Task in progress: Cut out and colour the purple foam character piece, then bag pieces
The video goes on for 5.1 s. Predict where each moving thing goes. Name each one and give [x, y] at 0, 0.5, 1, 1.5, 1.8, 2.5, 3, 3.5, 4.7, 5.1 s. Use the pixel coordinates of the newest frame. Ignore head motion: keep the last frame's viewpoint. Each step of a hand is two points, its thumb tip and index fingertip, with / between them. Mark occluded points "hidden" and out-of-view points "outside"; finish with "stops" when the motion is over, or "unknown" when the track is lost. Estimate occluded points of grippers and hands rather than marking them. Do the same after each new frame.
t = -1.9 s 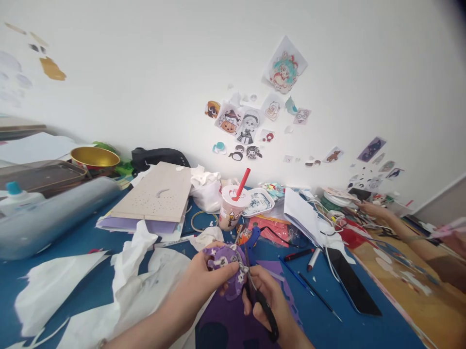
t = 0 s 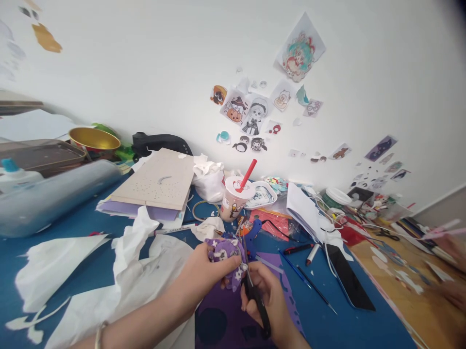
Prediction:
black-handled scissors: [250, 285] [252, 285] [253, 286] [251, 286] [251, 285] [246, 288] [248, 287] [253, 272] [257, 257] [257, 251]
left hand: [243, 256]/[233, 263] [243, 256]/[234, 266] [242, 257]/[235, 264] [243, 257]/[237, 259] [242, 252]/[234, 257] [236, 251]/[229, 262] [238, 251]/[231, 260] [240, 249]/[234, 255] [252, 264]/[244, 264] [241, 249]/[235, 251]
right hand: [240, 304]/[241, 280] [240, 303]/[242, 279] [242, 308]/[242, 283] [238, 301]/[241, 281] [236, 299]/[240, 281] [241, 307]/[235, 283] [230, 307]/[237, 282] [238, 282]/[243, 271] [246, 260]/[253, 246] [242, 258]/[247, 242]

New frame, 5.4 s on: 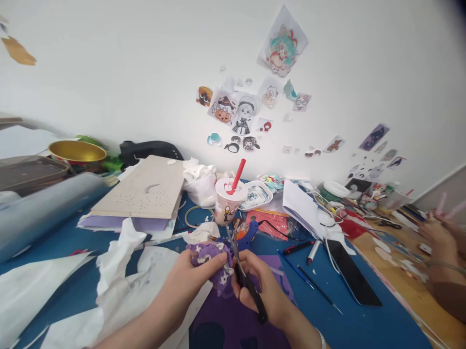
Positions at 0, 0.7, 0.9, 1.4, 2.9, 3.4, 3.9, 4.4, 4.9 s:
purple foam character piece: [215, 264] [211, 265] [211, 264] [210, 265] [224, 272] [216, 247] [218, 238] [225, 235] [224, 239]
black-handled scissors: [242, 274] [222, 288] [220, 288] [218, 288] [244, 286] [263, 283] outside stops
left hand: [229, 250]/[224, 256] [225, 252]/[219, 261] [224, 254]/[218, 263] [223, 252]/[218, 261] [230, 251]/[226, 263] [216, 238]/[218, 233] [223, 250]/[224, 228] [214, 232]/[217, 229] [218, 238]/[215, 234]
right hand: [230, 296]/[232, 275] [229, 308]/[226, 286] [229, 303]/[227, 283] [222, 302]/[227, 284] [236, 277]/[240, 258] [261, 291]/[260, 263] [248, 244]/[244, 243] [241, 231]/[240, 232] [231, 238]/[233, 231]

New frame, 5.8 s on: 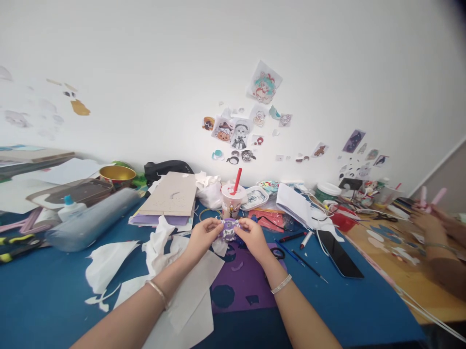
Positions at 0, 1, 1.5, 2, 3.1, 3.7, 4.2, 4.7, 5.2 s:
purple foam character piece: [229, 230] [240, 292] [244, 293] stops
red and black pen: [292, 238] [292, 238] [292, 238] [286, 236] [274, 280] [271, 285] stops
left hand: [228, 224]/[224, 227] [232, 287]/[237, 289] [231, 306]/[238, 293] [231, 301]/[240, 287] [235, 297]/[242, 288] [236, 303]/[242, 297] [235, 303]/[241, 298] stops
right hand: [234, 227]/[234, 225] [311, 263]/[309, 264] [310, 249]/[307, 250] [295, 235]/[292, 236] [249, 268]/[257, 283] [247, 269]/[254, 284] [250, 268]/[256, 287] stops

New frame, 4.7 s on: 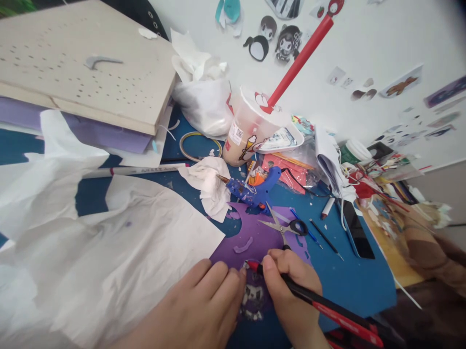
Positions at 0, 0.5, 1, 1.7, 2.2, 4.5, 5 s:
left hand: [235, 309]/[241, 295] [236, 306]/[242, 293] [237, 306]/[243, 293] [244, 304]/[249, 277] [243, 300]/[247, 279] [237, 311]/[245, 292] [236, 310]/[246, 290]

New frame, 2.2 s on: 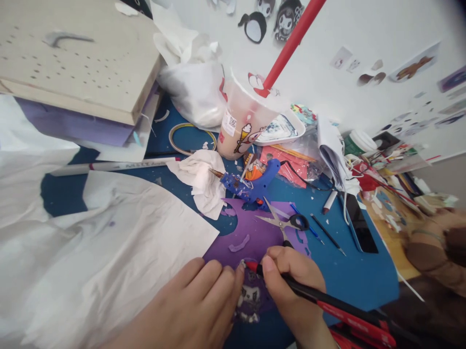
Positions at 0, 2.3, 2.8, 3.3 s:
left hand: [237, 302]/[243, 279] [232, 313]/[240, 293] [229, 313]/[241, 291] [231, 309]/[241, 283]

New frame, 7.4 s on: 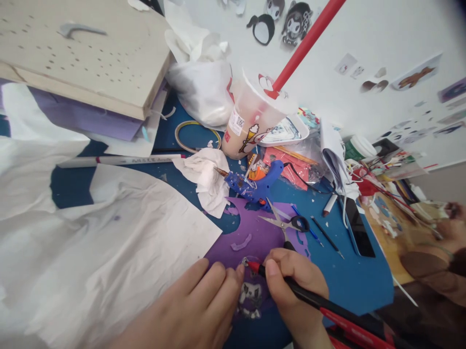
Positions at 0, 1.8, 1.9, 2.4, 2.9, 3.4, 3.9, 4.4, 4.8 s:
red and black pen: [319, 303] [317, 303] [317, 304] [318, 305] [321, 305] [320, 306] [316, 306] [333, 299] [383, 320]
left hand: [239, 309]/[242, 288] [235, 307]/[239, 289] [235, 309]/[240, 287] [235, 308]/[240, 288] [234, 307]/[240, 288] [235, 311]/[243, 285] [232, 317]/[241, 290] [234, 308]/[243, 286] [238, 326]/[237, 317]
right hand: [271, 258]/[282, 290] [267, 261]/[271, 288] [269, 260]/[273, 288] [267, 262]/[272, 288] [267, 260]/[273, 286] [270, 257]/[278, 290] [267, 257]/[275, 289] [280, 255]/[292, 285] [353, 265]/[345, 270]

